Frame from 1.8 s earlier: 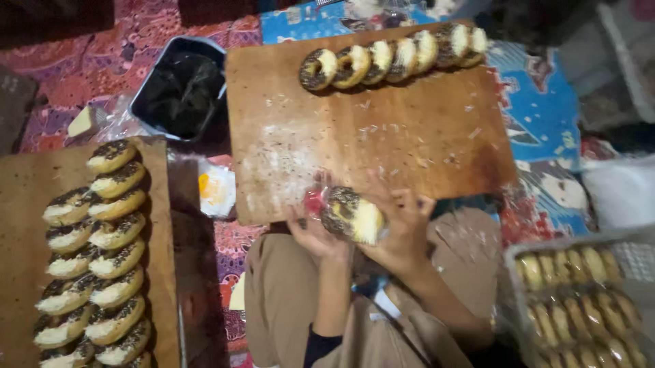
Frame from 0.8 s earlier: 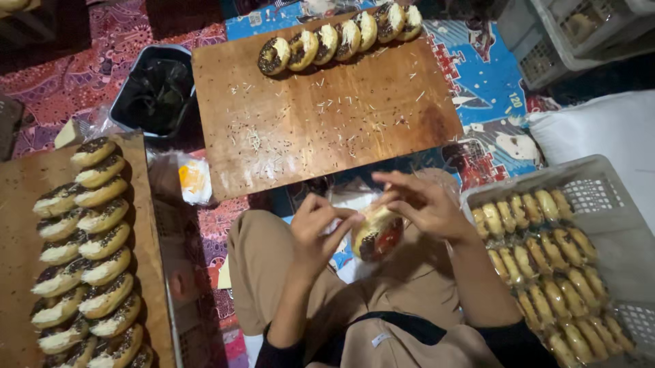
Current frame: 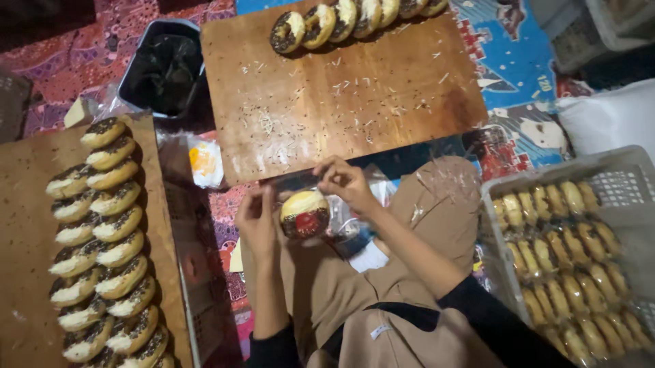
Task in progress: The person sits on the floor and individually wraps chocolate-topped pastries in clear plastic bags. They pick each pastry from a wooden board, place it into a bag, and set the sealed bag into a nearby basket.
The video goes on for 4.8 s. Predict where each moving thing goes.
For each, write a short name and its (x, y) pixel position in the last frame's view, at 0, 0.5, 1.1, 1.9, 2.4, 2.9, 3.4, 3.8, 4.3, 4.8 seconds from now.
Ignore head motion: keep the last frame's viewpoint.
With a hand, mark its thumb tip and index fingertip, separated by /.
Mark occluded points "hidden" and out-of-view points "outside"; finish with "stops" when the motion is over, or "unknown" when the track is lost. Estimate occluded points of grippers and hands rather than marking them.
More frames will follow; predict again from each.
chocolate and cheese donut: (305, 215) (311, 200) (311, 193) stops
chocolate and cheese donut: (288, 32) (288, 32) (288, 32) (288, 32) (333, 113) (344, 174) (369, 196) (390, 218) (337, 218) (336, 212)
clear plastic bag with red logo: (306, 218) (311, 200) (311, 193) stops
clear plastic bag with red logo: hidden (355, 200) (356, 191) (259, 177) (270, 139) (337, 169) (369, 197) (394, 222) (340, 220) (335, 213)
left hand: (274, 193)/(273, 191) (295, 203)/(288, 207) (353, 191)/(335, 182) (235, 168)/(241, 160) (237, 145)/(255, 128) (325, 167)/(339, 143) (361, 196)/(351, 179) (376, 217)/(369, 216) (343, 244)/(343, 231) (333, 231)/(323, 228)
right hand: (325, 197)/(326, 193) (361, 195)/(365, 182) (362, 185)/(363, 185) (294, 67)/(284, 9) (327, 131)/(348, 63) (360, 195)/(367, 142) (385, 203)/(388, 182) (398, 210)/(391, 184) (371, 235)/(369, 227) (340, 242)/(337, 227)

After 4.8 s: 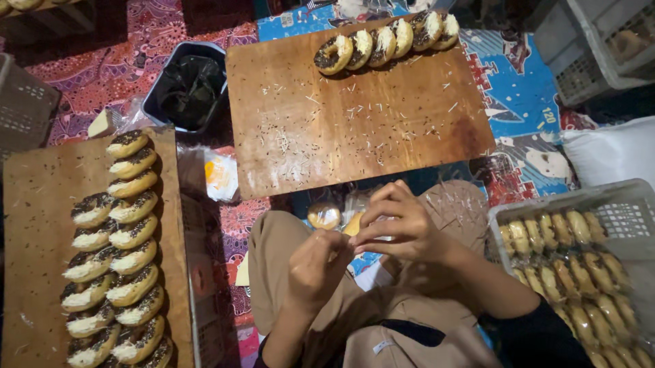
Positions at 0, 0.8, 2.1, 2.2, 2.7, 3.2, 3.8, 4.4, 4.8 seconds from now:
chocolate and cheese donut: (355, 226) (322, 233) (331, 213) stops
chocolate and cheese donut: (333, 55) (333, 55) (333, 55) (333, 55) (333, 55) (333, 55) (333, 55) (331, 45) (359, 114)
clear plastic bag with red logo: (355, 226) (322, 234) (331, 213) stops
clear plastic bag with red logo: hidden hidden hidden hidden (362, 206) (361, 213) (421, 205) (280, 174) (292, 156)
left hand: (352, 242)/(344, 238) (299, 208)/(301, 211) (325, 212)/(311, 200) (336, 214)/(325, 203) (363, 228)/(356, 212) (362, 223)/(359, 216) (425, 221)/(425, 214) (249, 170)/(257, 164) (261, 159)/(279, 140)
right hand: (359, 252)/(357, 237) (339, 196)/(333, 192) (374, 213)/(375, 211) (373, 213)/(375, 209) (373, 203)/(372, 204) (367, 211)/(369, 208) (420, 226)/(413, 209) (330, 74)/(334, 13) (351, 131)/(383, 74)

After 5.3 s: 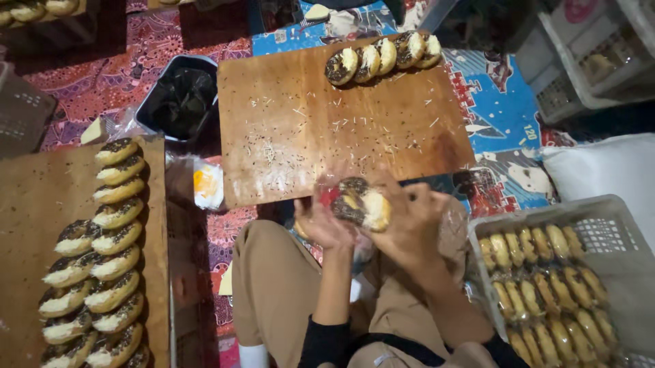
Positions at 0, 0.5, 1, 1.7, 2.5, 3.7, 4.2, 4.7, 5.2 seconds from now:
chocolate and cheese donut: (360, 205) (347, 237) (371, 234) (300, 217) (320, 216) (310, 215) stops
chocolate and cheese donut: (341, 66) (341, 66) (341, 66) (341, 66) (341, 66) (341, 66) (341, 66) (340, 59) (325, 151)
clear plastic bag with red logo: (331, 197) (347, 237) (371, 234) (300, 219) (320, 216) (310, 215) stops
clear plastic bag with red logo: hidden hidden hidden hidden hidden (352, 226) (405, 197) (263, 197) (274, 179)
left hand: (297, 201)/(317, 171) (341, 225)/(335, 209) (362, 248)/(357, 247) (273, 206)/(274, 208) (318, 221)/(311, 205) (334, 227)/(324, 206) (419, 235)/(432, 215) (244, 186)/(258, 180) (249, 181)/(261, 164)
right hand: (352, 224)/(383, 165) (367, 246)/(350, 219) (371, 261)/(369, 251) (318, 206)/(322, 208) (359, 225)/(360, 224) (362, 196)/(362, 189) (399, 218)/(397, 198) (337, 98)/(341, 44) (327, 177)/(360, 122)

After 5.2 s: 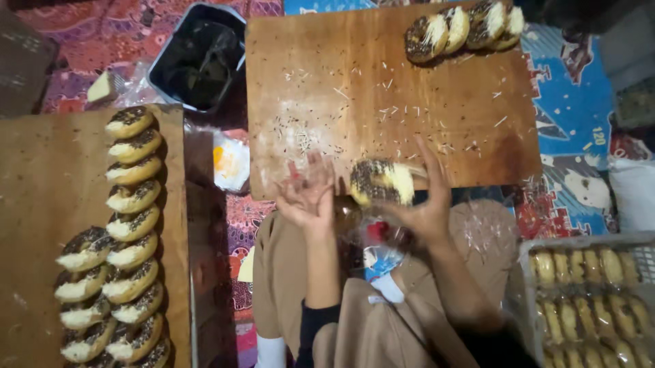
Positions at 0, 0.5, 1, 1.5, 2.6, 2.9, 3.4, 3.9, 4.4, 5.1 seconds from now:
chocolate and cheese donut: (345, 213) (345, 213) (345, 213) (345, 213) (345, 213) (345, 213) (345, 213) (350, 235) (610, 357) hidden
chocolate and cheese donut: (382, 183) (388, 289) (390, 269) (404, 291) outside (329, 288) (354, 300) (596, 355) outside (562, 281)
clear plastic bag with red logo: (345, 213) (345, 213) (345, 213) (345, 213) (345, 213) (345, 213) (345, 213) (350, 235) (610, 357) hidden
clear plastic bag with red logo: (302, 184) (362, 238) (379, 247) (386, 263) (355, 348) (321, 275) (348, 296) (572, 347) outside (556, 279)
left hand: (275, 189)/(289, 166) (345, 237)/(354, 204) (380, 258)/(380, 239) (385, 279)/(365, 246) (340, 343)/(342, 334) (288, 251)/(289, 251) (318, 287)/(313, 283) (366, 252)/(354, 220) (564, 315)/(568, 285) (372, 310)/(374, 289)
right hand: (375, 206)/(424, 142) (386, 270)/(416, 219) (440, 273)/(445, 251) (413, 294)/(440, 269) (430, 266)/(423, 232) (344, 248)/(344, 247) (361, 313)/(353, 292) (548, 351)/(575, 338) outside (569, 274)/(583, 277)

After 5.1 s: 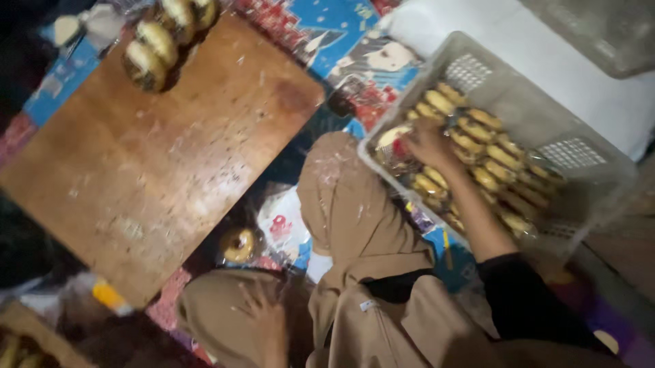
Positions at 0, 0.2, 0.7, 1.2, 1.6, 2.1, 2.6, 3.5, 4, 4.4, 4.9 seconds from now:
chocolate and cheese donut: hidden hidden hidden hidden (346, 284) (418, 112) (415, 118) stops
chocolate and cheese donut: (238, 245) (238, 245) (241, 250) (231, 249) (323, 280) hidden hidden hidden hidden hidden hidden
chocolate and cheese donut: (396, 147) (377, 154) (395, 150) (382, 155) stops
chocolate and cheese donut: (145, 65) (145, 65) (145, 65) (145, 65) (145, 65) (145, 65) (145, 65) (145, 65) (145, 65) (115, 89) (176, 243)
clear plastic bag with red logo: hidden hidden hidden hidden (346, 284) (418, 112) (415, 118) stops
clear plastic bag with red logo: (238, 245) (238, 245) (241, 250) (231, 249) (323, 280) hidden hidden hidden hidden hidden hidden
clear plastic bag with red logo: (396, 147) (378, 154) (394, 151) (382, 155) stops
clear plastic bag with red logo: hidden hidden (266, 234) (266, 234) (266, 234) (266, 234) (262, 230) (253, 180) (120, 203) (108, 250) (141, 254)
left hand: (297, 297)/(286, 280) (272, 348)/(276, 327) (250, 249)/(229, 250) (245, 258)/(228, 247) (332, 303)/(314, 234) (216, 294)/(242, 265) (279, 248)/(251, 239) (274, 215)/(262, 193) (95, 210)/(93, 196) (77, 268)/(84, 250) (122, 276)/(109, 250)
right hand: (399, 137)/(412, 129) (388, 149)/(401, 129) (403, 161)/(404, 140) (390, 172)/(388, 158) (351, 306)/(317, 271) (446, 87)/(459, 80) (270, 218)/(270, 213) (277, 210)/(258, 191) (154, 230)/(114, 209) (129, 114)/(63, 67) (175, 276)/(128, 201)

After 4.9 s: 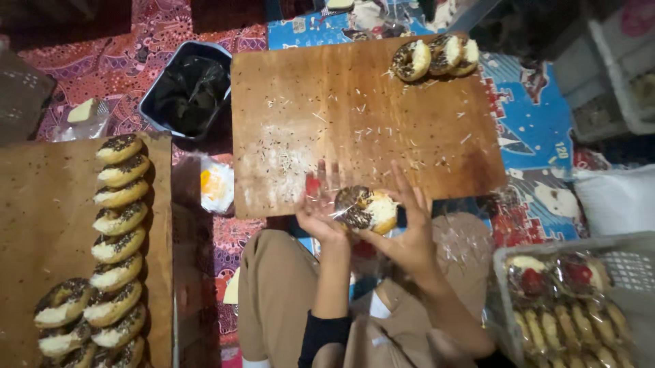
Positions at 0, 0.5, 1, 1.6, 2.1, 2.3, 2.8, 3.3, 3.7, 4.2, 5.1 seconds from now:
chocolate and cheese donut: (365, 211) (377, 235) (374, 250) (345, 243) (377, 258) (385, 306) (394, 308) (329, 335) (295, 279) (320, 238) (318, 237)
clear plastic bag with red logo: (322, 192) (326, 220) (333, 233) (342, 246) (374, 262) (390, 315) (395, 316) (329, 336) (295, 280) (320, 238) (318, 237)
clear plastic bag with red logo: hidden hidden hidden hidden hidden hidden hidden (365, 253) (365, 253) (365, 253) (402, 235)
left hand: (300, 196)/(309, 172) (307, 227)/(313, 203) (321, 242)/(322, 206) (327, 242)/(337, 208) (350, 259)/(337, 235) (360, 259)/(369, 249) (379, 325)/(377, 314) (300, 304)/(301, 293) (271, 298)/(273, 299) (313, 239)/(306, 236) (407, 257)/(414, 244)
right hand: (357, 234)/(397, 163) (364, 251)/(414, 204) (356, 267)/(396, 229) (336, 281)/(369, 213) (386, 256)/(409, 225) (393, 291)/(373, 247) (391, 336)/(390, 317) (402, 264)/(397, 223) (320, 282)/(324, 288) (374, 241)/(378, 238) (404, 264)/(397, 247)

